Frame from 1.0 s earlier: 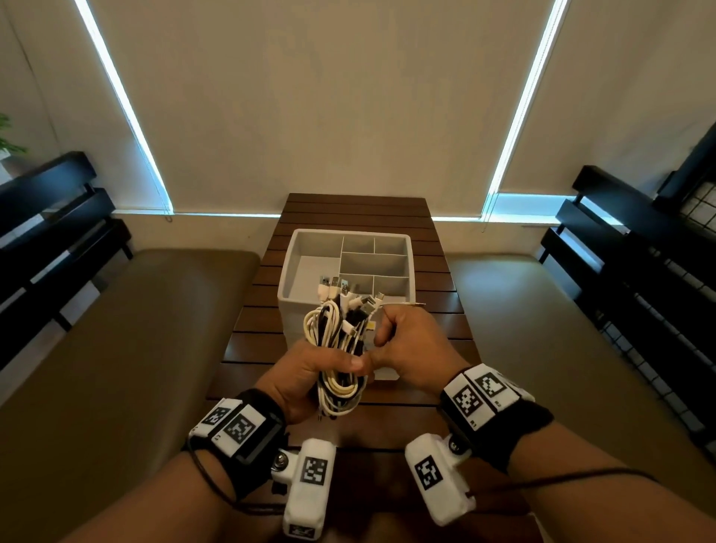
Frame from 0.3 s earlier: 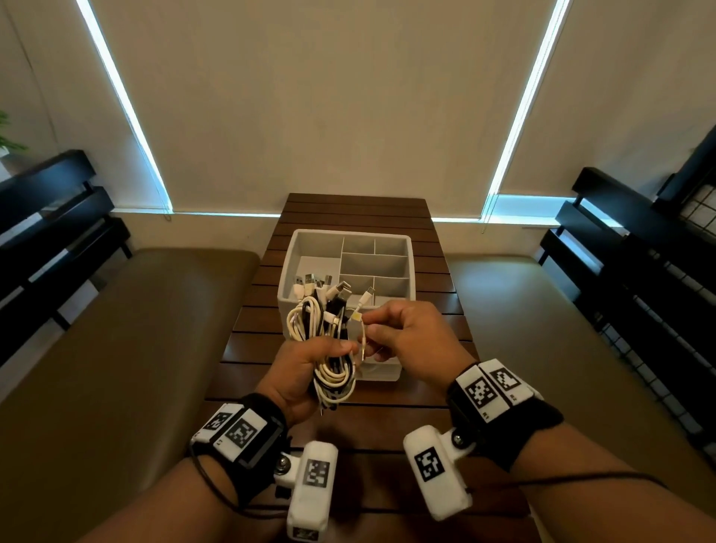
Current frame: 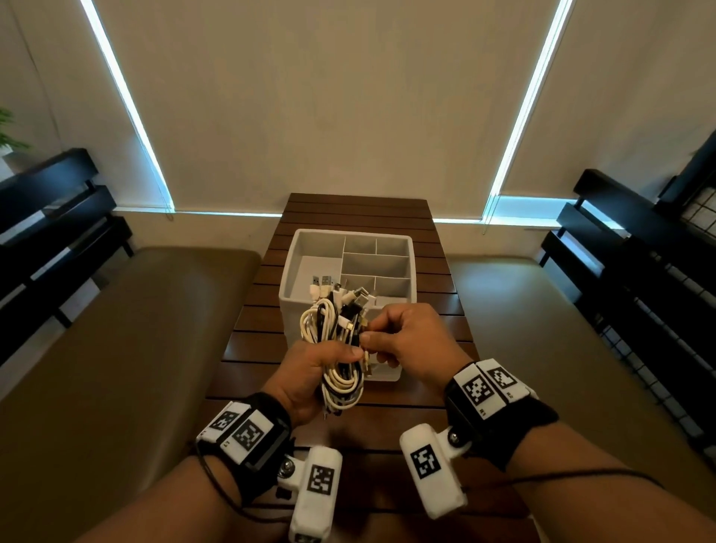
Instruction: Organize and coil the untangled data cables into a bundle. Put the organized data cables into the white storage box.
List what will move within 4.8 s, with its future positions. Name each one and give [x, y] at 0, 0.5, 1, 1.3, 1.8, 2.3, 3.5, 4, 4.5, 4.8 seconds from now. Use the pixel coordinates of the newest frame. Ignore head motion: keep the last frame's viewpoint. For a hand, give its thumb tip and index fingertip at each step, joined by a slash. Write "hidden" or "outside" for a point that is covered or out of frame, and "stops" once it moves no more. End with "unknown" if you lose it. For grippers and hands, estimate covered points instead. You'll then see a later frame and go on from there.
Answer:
bundle of white and black data cables: [337, 345] [344, 344] [345, 347] [343, 345] [288, 363] [294, 359] [298, 430] [273, 503] [356, 390] [354, 424]
translucent plastic drawer: hidden hidden hidden hidden [344, 334] [344, 334] [342, 419] [332, 440] [342, 443] [342, 443]
left hand: [359, 357]/[368, 340] [369, 363]/[375, 349] [364, 371]/[366, 345] [365, 370]/[361, 336] [315, 369]/[304, 371] [319, 350]/[322, 351] [313, 407]/[316, 415] [296, 481]/[296, 477] [351, 421]/[349, 378] [336, 432]/[350, 397]
right hand: [360, 338]/[366, 339] [365, 340]/[373, 343] [360, 348]/[357, 362] [358, 349]/[352, 363] [389, 284]/[421, 261] [408, 293]/[413, 289] [417, 370]/[430, 360] [423, 361]/[434, 351] [413, 365]/[414, 368] [421, 359]/[429, 348]

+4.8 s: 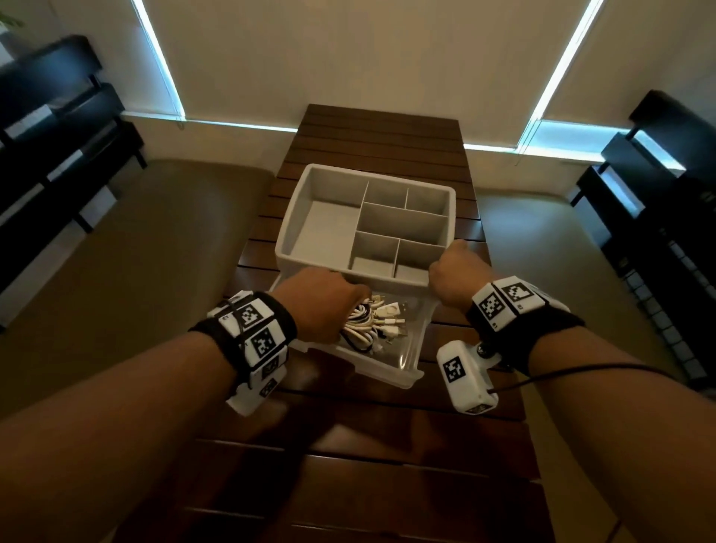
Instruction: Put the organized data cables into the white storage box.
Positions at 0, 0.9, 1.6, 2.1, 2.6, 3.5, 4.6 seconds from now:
bundle of white and black data cables: [367, 321] [365, 336] [374, 334] [373, 328] [368, 329] [359, 291] hidden
translucent plastic drawer: [360, 336] [360, 336] [360, 336] [360, 336] [350, 330] [359, 307] [359, 300]
left hand: [349, 326]/[365, 296] [347, 329]/[358, 308] [354, 336]/[370, 303] [346, 339]/[353, 305] [323, 361]/[358, 314] [344, 305]/[339, 303] [305, 291]/[289, 256]
right hand: [440, 265]/[450, 257] [350, 313]/[379, 270] [364, 307]/[382, 272] [356, 320]/[382, 271] [366, 313]/[383, 271] [365, 300]/[379, 271] [420, 305]/[436, 278]

